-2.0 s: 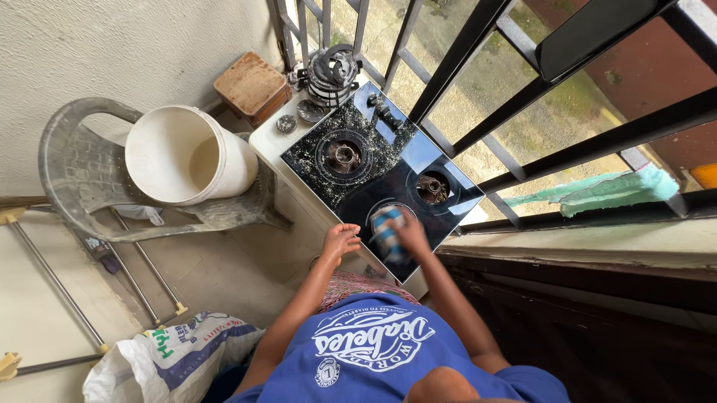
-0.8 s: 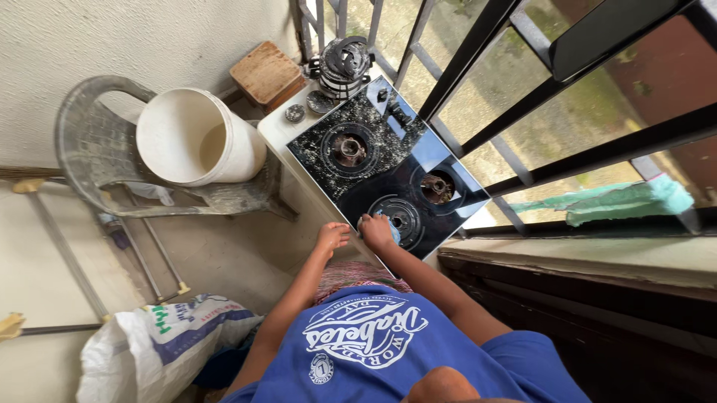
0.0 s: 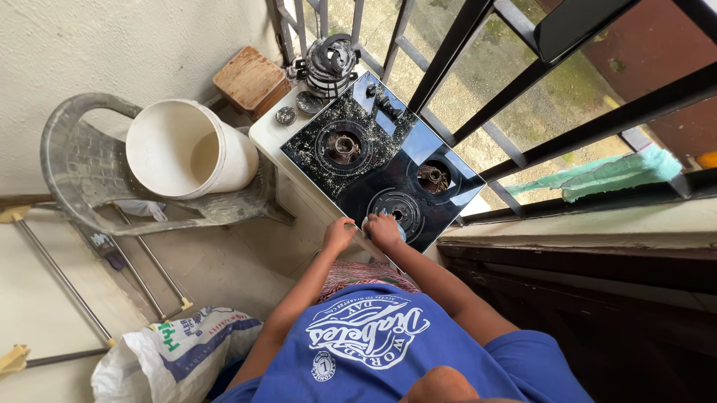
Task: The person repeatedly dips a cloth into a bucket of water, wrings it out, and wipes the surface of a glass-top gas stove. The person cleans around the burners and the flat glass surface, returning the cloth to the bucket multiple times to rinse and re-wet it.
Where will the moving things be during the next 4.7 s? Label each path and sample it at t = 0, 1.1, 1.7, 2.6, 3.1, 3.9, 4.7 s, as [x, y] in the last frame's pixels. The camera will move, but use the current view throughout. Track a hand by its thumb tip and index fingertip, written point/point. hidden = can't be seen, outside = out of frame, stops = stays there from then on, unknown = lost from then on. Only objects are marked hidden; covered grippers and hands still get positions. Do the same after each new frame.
blue and white striped cloth: [384, 226] [379, 232] [380, 236] [398, 244] [389, 247] [378, 237] [367, 228]
left hand: [357, 227]/[354, 220] [353, 235]/[356, 218] [354, 235]/[352, 228] [353, 236]/[352, 230] [353, 236]/[352, 231] [348, 240]/[356, 218] [354, 233]/[351, 222]
right hand: [372, 233]/[368, 234] [381, 243]/[375, 239] [386, 247]/[380, 244] [403, 250]/[397, 246] [394, 252]/[388, 250] [381, 245]/[376, 241] [370, 234]/[366, 230]

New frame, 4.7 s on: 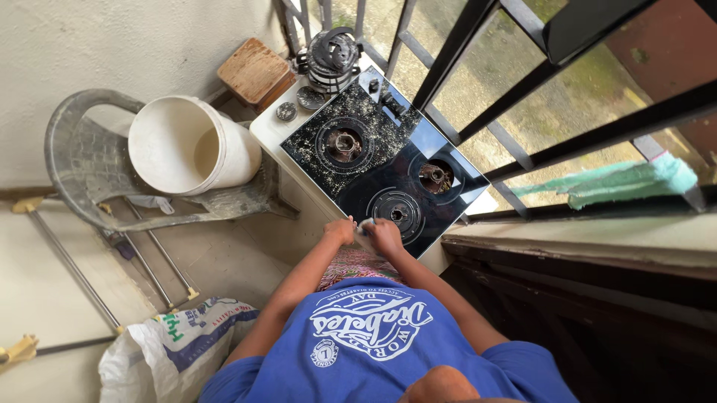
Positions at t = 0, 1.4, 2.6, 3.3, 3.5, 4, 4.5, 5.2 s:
blue and white striped cloth: [366, 226] [360, 225] [359, 225] [365, 184] [357, 198] [328, 219] [314, 193] [361, 193]
left hand: [353, 230]/[351, 219] [335, 233]/[350, 224] [329, 231]/[345, 218] [325, 226]/[336, 213] [325, 225]/[335, 210] [318, 199]/[323, 186] [308, 166]/[304, 174] [346, 228]/[353, 213]
right hand: [369, 232]/[365, 228] [361, 234]/[357, 228] [360, 231]/[358, 227] [363, 191]/[365, 179] [355, 214]/[350, 193] [327, 203]/[322, 196] [313, 189]/[311, 174] [357, 195]/[354, 187]

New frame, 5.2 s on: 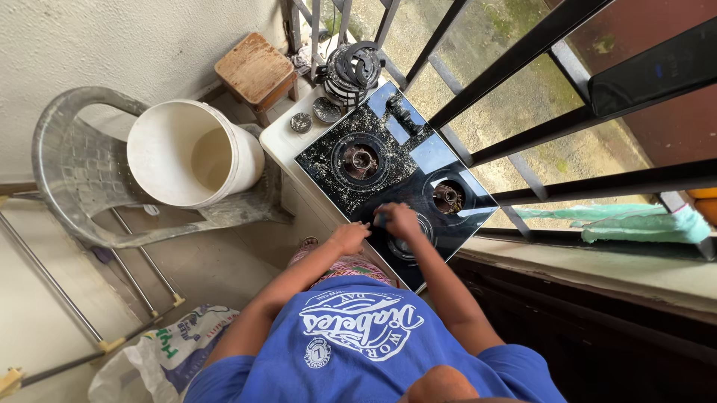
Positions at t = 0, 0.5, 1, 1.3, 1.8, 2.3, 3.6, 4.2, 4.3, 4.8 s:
blue and white striped cloth: [382, 219] [394, 212] [402, 212] [401, 215] [411, 212] [429, 233] [396, 259] [379, 251] stops
left hand: [359, 250]/[367, 235] [351, 241]/[365, 232] [347, 243]/[364, 230] [346, 240]/[368, 229] [343, 244]/[365, 232] [343, 242]/[366, 230] [344, 244]/[364, 226] [366, 224]/[373, 227] [370, 220]/[379, 231] [376, 228]/[372, 233]
right hand: [377, 221]/[375, 212] [396, 217]/[392, 213] [401, 216]/[399, 210] [388, 228]/[386, 220] [406, 217]/[409, 211] [430, 229]/[434, 225] [396, 262]/[399, 254] [391, 238]/[387, 230] [393, 237]/[389, 231] [380, 241]/[383, 227]

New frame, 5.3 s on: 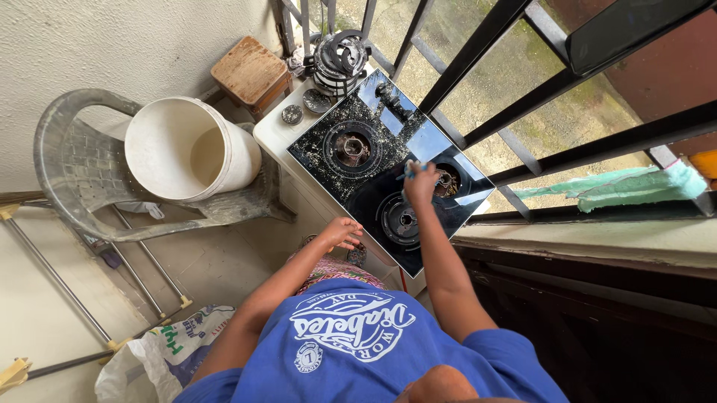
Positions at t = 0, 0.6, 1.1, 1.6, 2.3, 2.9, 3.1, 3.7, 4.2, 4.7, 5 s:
blue and white striped cloth: [411, 171] [384, 221] [400, 255] [460, 251] [397, 220] [417, 181] [391, 193] [420, 176] [440, 151] [444, 203] [455, 208]
left hand: [360, 225]/[362, 227] [359, 217]/[363, 220] [368, 218]/[368, 220] [370, 214]/[372, 216] [400, 206]/[396, 202] [363, 203]/[363, 205] [362, 205]/[362, 205] [386, 222]/[389, 207] [374, 236]/[384, 210] [371, 229]/[385, 211] [367, 224]/[383, 210]
right hand: [410, 177]/[411, 163] [370, 238]/[367, 235] [400, 272]/[398, 269] [457, 241]/[481, 226] [405, 204]/[407, 200] [417, 191]/[416, 178] [392, 210]/[384, 203] [421, 189]/[412, 177] [436, 163]/[434, 150] [441, 216]/[437, 206] [450, 209]/[451, 203]

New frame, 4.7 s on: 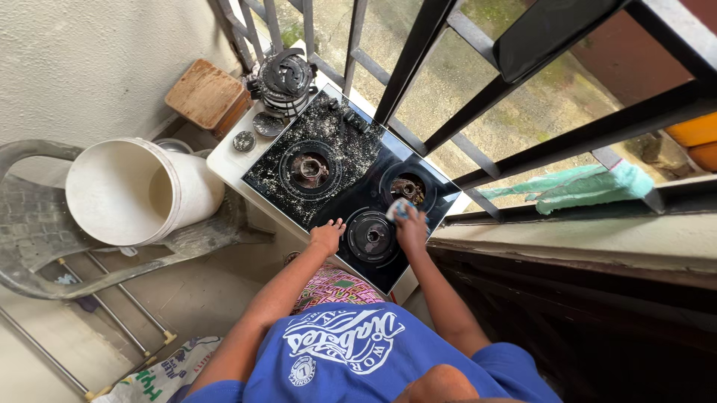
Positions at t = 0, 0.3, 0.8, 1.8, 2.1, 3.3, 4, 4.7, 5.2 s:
blue and white striped cloth: [400, 209] [412, 213] [369, 190] [380, 211] [362, 228] [388, 241] [385, 240] [392, 224] [365, 264]
right hand: [399, 223]/[393, 213] [406, 215]/[407, 209] [370, 200]/[362, 197] [378, 219]/[375, 218] [345, 237]/[346, 236] [388, 251]/[384, 244] [385, 250]/[378, 244] [394, 236]/[386, 228] [365, 263]/[363, 257]

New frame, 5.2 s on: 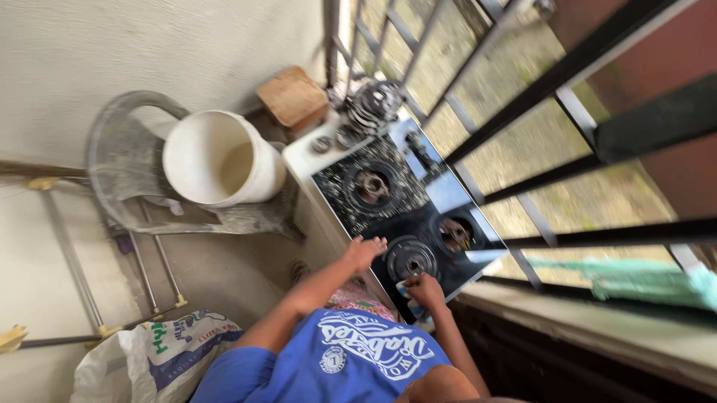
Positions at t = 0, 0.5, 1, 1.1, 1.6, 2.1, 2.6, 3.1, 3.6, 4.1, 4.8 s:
blue and white striped cloth: [407, 291] [325, 226] [229, 196] [221, 189] [228, 150] [245, 176] [209, 167] [220, 181] [224, 179] [198, 169] [208, 152]
left hand: [372, 257]/[392, 245] [298, 229]/[307, 225] [212, 181]/[214, 178] [209, 175]/[209, 172] [213, 162]/[213, 162] [213, 158]/[211, 162] [223, 160]/[229, 173] [227, 155]/[229, 168] [220, 163]/[212, 181] [208, 148]/[222, 162] [203, 143]/[219, 143]
right hand: [408, 290]/[406, 283] [319, 210]/[316, 206] [226, 182]/[235, 175] [219, 176]/[232, 170] [229, 155]/[238, 152] [226, 191]/[234, 189] [189, 163]/[193, 175] [221, 153]/[221, 160] [238, 196]/[244, 193] [196, 164]/[197, 165] [210, 142]/[205, 137]

